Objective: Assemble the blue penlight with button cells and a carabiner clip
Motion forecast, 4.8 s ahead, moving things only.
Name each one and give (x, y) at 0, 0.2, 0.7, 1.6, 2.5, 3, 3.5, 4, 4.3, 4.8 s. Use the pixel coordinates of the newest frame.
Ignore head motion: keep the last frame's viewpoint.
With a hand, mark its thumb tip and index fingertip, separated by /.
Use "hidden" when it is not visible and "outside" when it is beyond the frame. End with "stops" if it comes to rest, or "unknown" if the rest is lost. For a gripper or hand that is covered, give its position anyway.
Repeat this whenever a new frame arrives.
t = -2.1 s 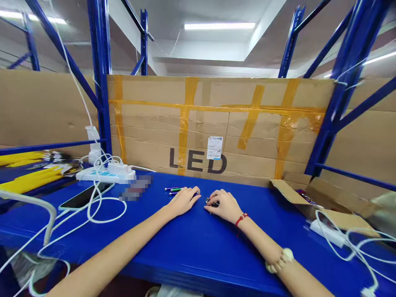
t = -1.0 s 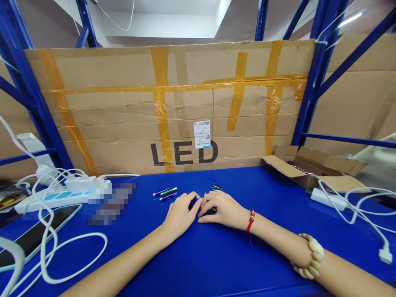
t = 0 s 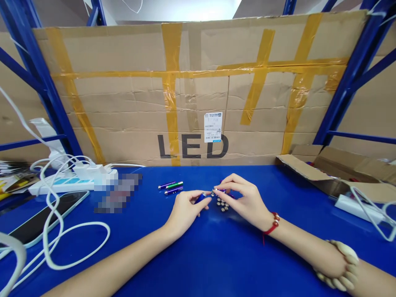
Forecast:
blue penlight body: (200, 198) (203, 203) (202, 197) (193, 187) (210, 198) (214, 202) (217, 210) (217, 214) (216, 214) (212, 202)
silver button cell: (214, 191) (209, 198) hidden hidden hidden hidden hidden hidden hidden hidden
silver button cell: hidden hidden hidden (213, 195) (216, 198) (219, 200) (222, 211) (221, 212) (221, 212) (219, 201)
left hand: (212, 197)/(212, 194) (215, 203)/(218, 205) (214, 193)/(216, 200) (199, 181)/(205, 188) (212, 199)/(216, 205) (214, 202)/(221, 203) (217, 210)/(222, 213) (216, 215)/(218, 219) (217, 214)/(222, 217) (215, 204)/(222, 203)
right hand: (217, 189)/(214, 189) (214, 198)/(211, 199) (221, 183)/(221, 189) (220, 196)/(215, 194) (222, 198)/(219, 199) (220, 199)/(219, 201) (221, 215)/(226, 215) (219, 218)/(225, 231) (217, 214)/(227, 231) (222, 203)/(222, 196)

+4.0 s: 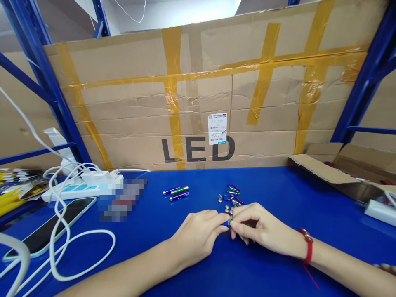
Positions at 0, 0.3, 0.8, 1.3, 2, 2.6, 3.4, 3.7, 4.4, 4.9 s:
blue penlight body: (225, 224) (225, 224) (220, 210) (223, 220) (224, 221) (222, 223) (223, 219) (220, 215) stops
silver button cell: (230, 223) (230, 223) (227, 209) (228, 220) (227, 220) (230, 223) (228, 218) stops
left hand: (224, 225)/(227, 229) (226, 224)/(231, 227) (223, 213)/(231, 212) (224, 221)/(227, 225) (223, 222)/(228, 221) (226, 226)/(227, 224) (225, 222)/(231, 217) (224, 218)/(231, 214) (222, 220)/(229, 219) (223, 219)/(231, 218)
right hand: (228, 230)/(235, 244) (226, 225)/(237, 244) (231, 212)/(230, 204) (232, 220)/(232, 220) (227, 219)/(232, 222) (228, 223)/(232, 224) (225, 222)/(235, 227) (228, 216)/(228, 208) (230, 216)/(228, 214) (230, 216)/(228, 214)

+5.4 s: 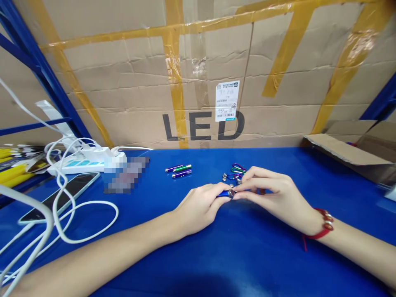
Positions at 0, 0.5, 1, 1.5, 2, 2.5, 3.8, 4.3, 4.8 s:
blue penlight body: (224, 194) (224, 194) (224, 196) (225, 200) (223, 194) (226, 201) (217, 190) (222, 190) (223, 195)
silver button cell: (231, 193) (231, 194) (232, 196) (233, 200) (229, 194) (234, 202) (229, 188) (231, 189) (233, 195)
left hand: (228, 196)/(235, 192) (228, 197)/(234, 193) (228, 199)/(228, 198) (229, 203)/(228, 204) (227, 196)/(229, 196) (231, 203)/(236, 205) (225, 190)/(230, 188) (227, 191)/(234, 190) (228, 198)/(231, 200)
right hand: (237, 195)/(233, 192) (236, 194)/(233, 192) (235, 196)/(235, 196) (230, 200)/(236, 203) (229, 195)/(235, 200) (231, 201)/(237, 207) (230, 189)/(233, 187) (236, 191)/(231, 187) (237, 195)/(235, 194)

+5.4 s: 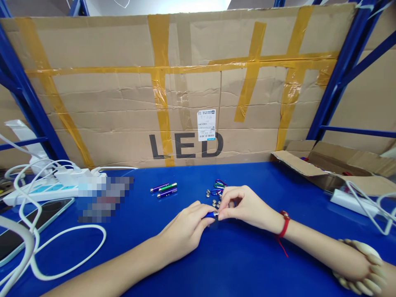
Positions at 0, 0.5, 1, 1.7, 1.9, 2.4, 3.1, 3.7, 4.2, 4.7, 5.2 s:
blue penlight body: (210, 215) (212, 223) (206, 211) (209, 216) (209, 219) (207, 216) (204, 208) (194, 195) stops
silver button cell: (217, 214) (219, 223) (213, 209) (217, 216) (217, 219) (215, 216) (211, 206) hidden hidden hidden hidden
left hand: (210, 216)/(219, 217) (212, 223)/(214, 228) (208, 212)/(214, 212) (212, 217)/(219, 221) (212, 220)/(217, 223) (209, 217)/(211, 222) (208, 208)/(212, 207) (202, 194)/(202, 196) (203, 194)/(204, 197) stops
right hand: (214, 219)/(219, 216) (215, 227)/(223, 227) (212, 211)/(216, 204) (220, 218)/(219, 215) (219, 222)/(219, 219) (211, 216)/(219, 216) (215, 200)/(217, 205) (219, 200)/(213, 188) (220, 200)/(216, 200) (223, 203)/(220, 204) (219, 205)/(221, 207)

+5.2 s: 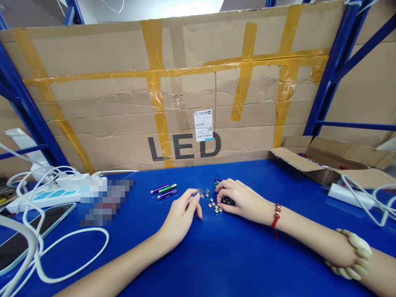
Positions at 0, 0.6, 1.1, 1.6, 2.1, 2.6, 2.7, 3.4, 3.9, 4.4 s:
blue penlight body: (194, 195) (192, 193) (189, 191) (192, 200) (193, 202) (195, 205) (196, 207) (202, 205) (205, 208) (202, 204)
blue carabiner clip with end cap: hidden (216, 190) (223, 198) (212, 211) (212, 210) (211, 211) (211, 210) (215, 198) (212, 199) (210, 198)
left hand: (201, 194)/(204, 197) (199, 191)/(201, 196) (195, 187)/(197, 206) (206, 199)/(199, 204) (205, 201)/(199, 208) (206, 204)/(199, 211) (207, 206)/(200, 213) (208, 205)/(206, 218) (212, 208)/(207, 220) (208, 204)/(203, 215)
right hand: (218, 204)/(220, 206) (218, 181)/(216, 187) (214, 185)/(220, 197) (213, 212)/(203, 211) (212, 214)/(205, 205) (212, 215)/(209, 211) (212, 213)/(210, 212) (217, 200)/(213, 199) (214, 203)/(210, 203) (214, 202)/(208, 200)

